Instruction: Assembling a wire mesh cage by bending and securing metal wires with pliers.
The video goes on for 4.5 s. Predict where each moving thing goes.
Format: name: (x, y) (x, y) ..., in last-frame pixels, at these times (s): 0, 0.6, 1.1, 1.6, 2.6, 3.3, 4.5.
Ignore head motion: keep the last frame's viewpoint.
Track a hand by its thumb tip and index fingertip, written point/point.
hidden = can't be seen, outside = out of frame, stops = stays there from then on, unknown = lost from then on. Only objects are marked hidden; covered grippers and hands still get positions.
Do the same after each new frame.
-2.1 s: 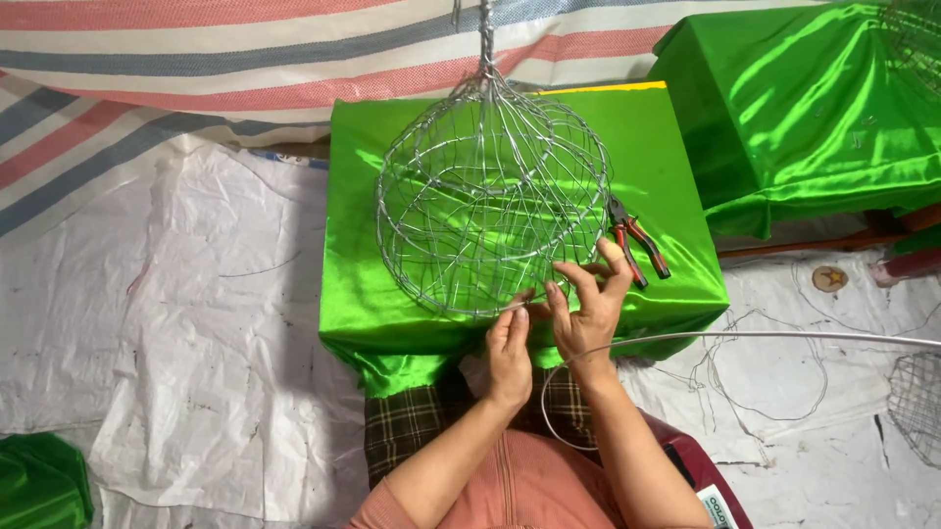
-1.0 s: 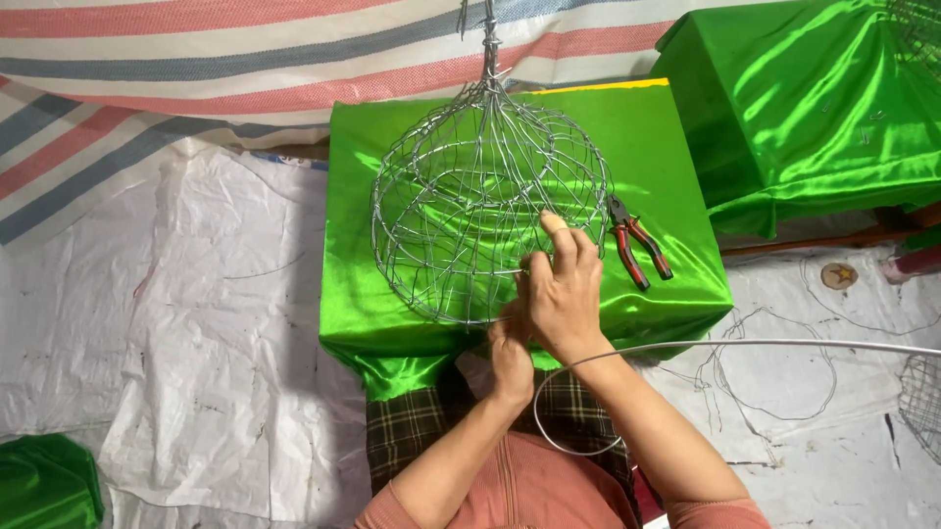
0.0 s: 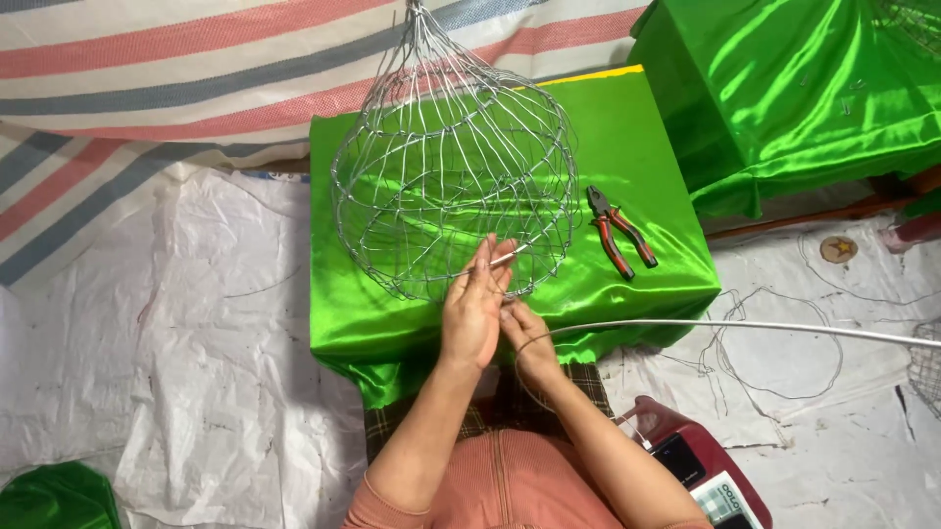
left hand: (479, 260)/(494, 236) (505, 300)/(493, 256) (491, 307)/(492, 266) (496, 311)/(492, 275) (490, 308)/(484, 285) stops
right hand: (503, 312)/(494, 305) (499, 303)/(493, 311) (503, 301)/(496, 310) (508, 314)/(499, 320) (497, 342)/(506, 313) (505, 341)/(507, 312) (516, 327)/(519, 309)

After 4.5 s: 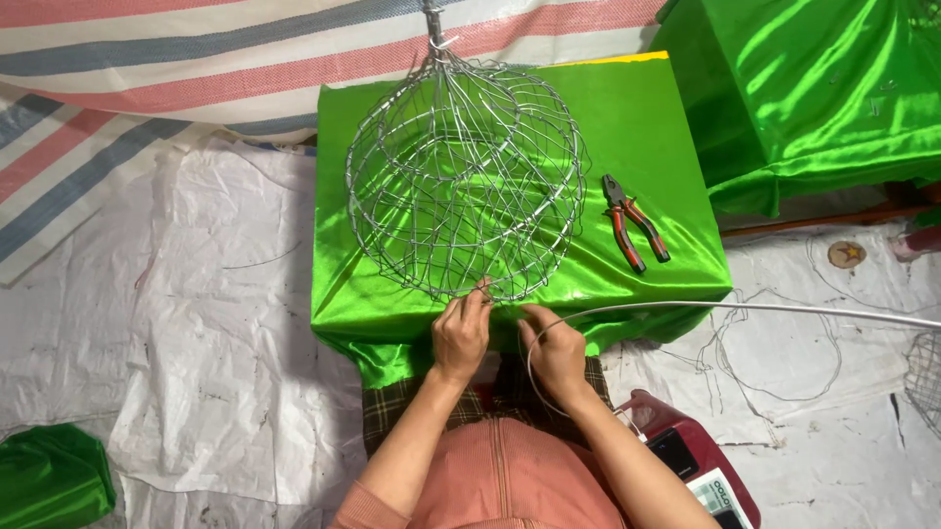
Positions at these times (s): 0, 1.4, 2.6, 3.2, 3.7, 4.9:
left hand: (489, 305)/(486, 280) (490, 297)/(474, 262) (489, 291)/(473, 260) (489, 302)/(483, 275) (489, 304)/(482, 268) (488, 301)/(475, 260)
right hand: (520, 320)/(525, 302) (505, 318)/(501, 300) (519, 296)/(510, 300) (515, 302)/(509, 306) (504, 298)/(507, 308) (511, 305)/(502, 287)

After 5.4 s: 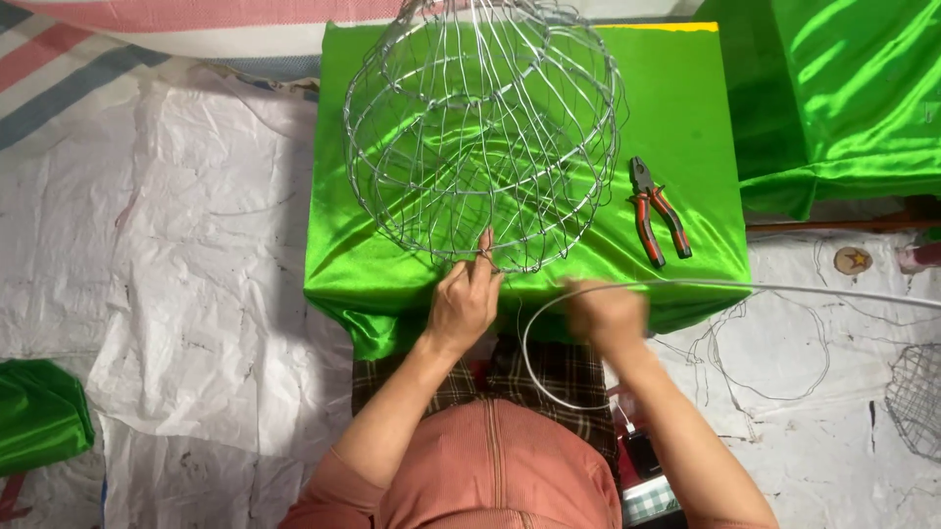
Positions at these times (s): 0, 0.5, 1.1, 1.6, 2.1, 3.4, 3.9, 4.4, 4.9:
red and black pliers: (654, 209) (646, 190) (705, 293) (536, 337) (542, 316) (542, 312) stops
right hand: (574, 289)/(565, 282) (637, 216)/(653, 215) (683, 319)/(685, 288) (541, 378)/(517, 341) (533, 338)/(515, 313) (546, 337)/(531, 330) (549, 345)/(538, 335) (553, 326)/(532, 326) (560, 313)/(536, 329)

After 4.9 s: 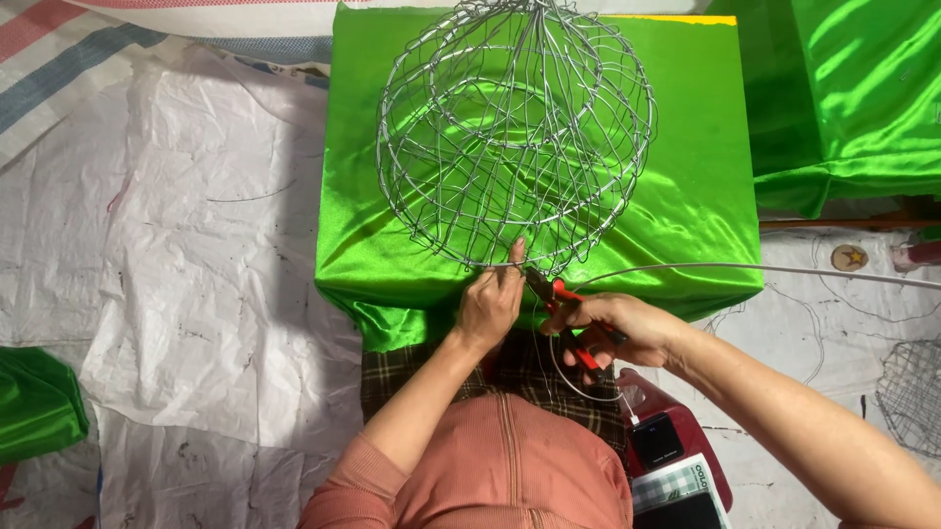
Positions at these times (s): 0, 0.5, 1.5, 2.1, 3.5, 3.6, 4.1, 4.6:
red and black pliers: (562, 312) (561, 327) (566, 299) (556, 280) (557, 279) (555, 279) (548, 276) (543, 277)
right hand: (576, 318)/(550, 334) (569, 354)/(553, 347) (595, 332)/(594, 308) (574, 313)/(587, 302) (585, 317)/(586, 301) (588, 314)/(583, 299) (584, 316)/(574, 287) (590, 333)/(568, 298)

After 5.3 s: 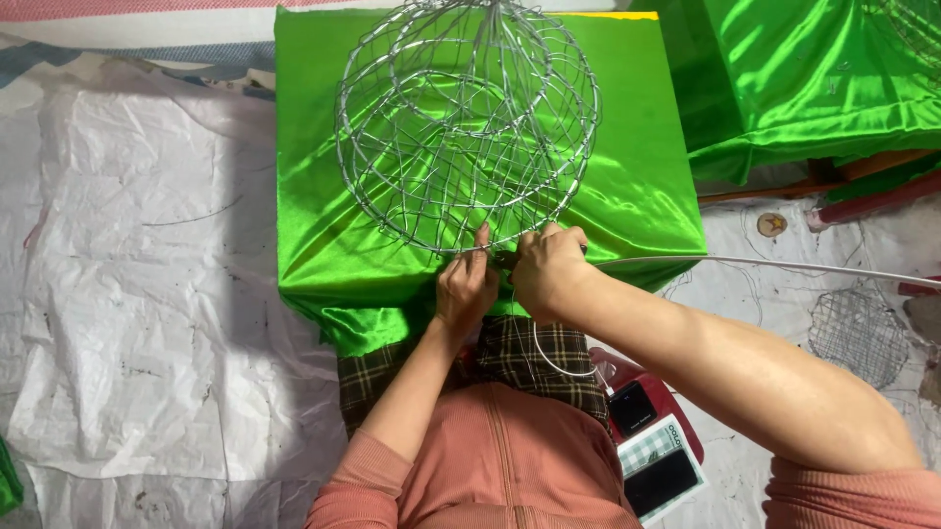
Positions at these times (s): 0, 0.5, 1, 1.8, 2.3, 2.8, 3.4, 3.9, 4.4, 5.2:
wire mesh cage: (468, 123) (466, 123) (465, 122) (455, 122) (463, 134) (467, 129) (470, 129) (457, 123) (465, 102) (469, 109)
red and black pliers: (512, 260) (516, 260) (522, 272) (535, 334) (533, 325) (532, 317) (535, 306) (554, 317) (603, 259) (591, 227)
thin binding wire: (515, 313) (513, 305) (508, 296) (501, 281) hidden hidden hidden (515, 312) (513, 316) (514, 286)
left hand: (482, 266)/(482, 223) (487, 259)/(482, 224) (486, 260)/(478, 223) (483, 260)/(474, 224) (476, 299)/(468, 276) (480, 270)/(481, 255) (495, 272)/(498, 257) (499, 279)/(502, 271) (503, 262)/(472, 221) (499, 288)/(494, 256)
right hand: (550, 314)/(537, 276) (547, 296)/(543, 280) (548, 307)/(560, 288) (533, 382)/(535, 375) (531, 384)/(526, 359) (531, 377)/(528, 355) (534, 361)/(531, 347) (555, 378)/(551, 365) (575, 295)/(575, 274) (528, 278)/(515, 275)

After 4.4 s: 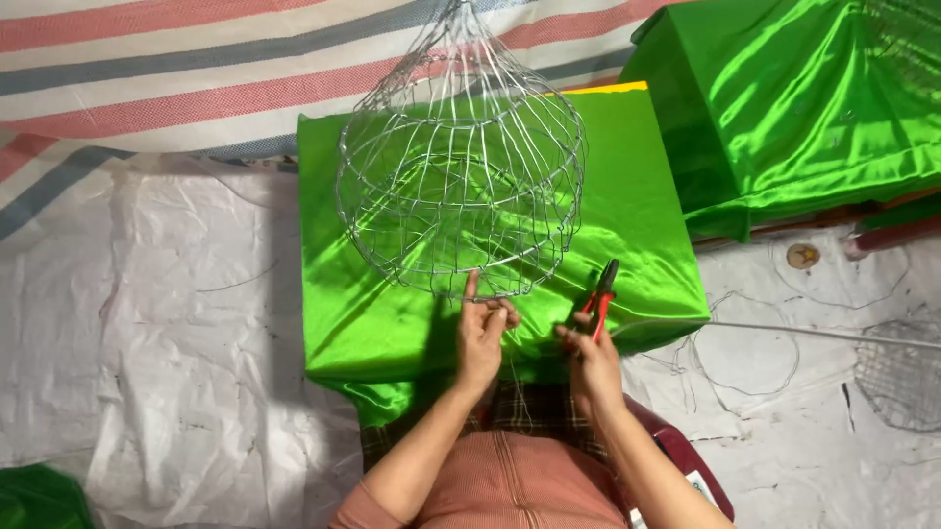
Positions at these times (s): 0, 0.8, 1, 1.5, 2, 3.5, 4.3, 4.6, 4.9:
red and black pliers: (600, 303) (585, 273) stops
thin binding wire: (515, 360) (514, 332) (513, 325) (513, 307) (502, 301) (521, 337) (516, 332) stops
left hand: (503, 309)/(475, 271) (499, 335)/(493, 306) (495, 316)/(487, 279) (490, 300)/(493, 284) (492, 306)/(487, 276) (500, 288)/(488, 276) (496, 267)/(491, 253) (496, 263)/(492, 250) (496, 258)/(491, 248)
right hand: (577, 336)/(578, 315) (530, 323)/(518, 319) (533, 319)/(518, 322) (522, 317)/(505, 318) (500, 311)/(485, 315) (518, 288)/(510, 272) (525, 286)/(508, 265) stops

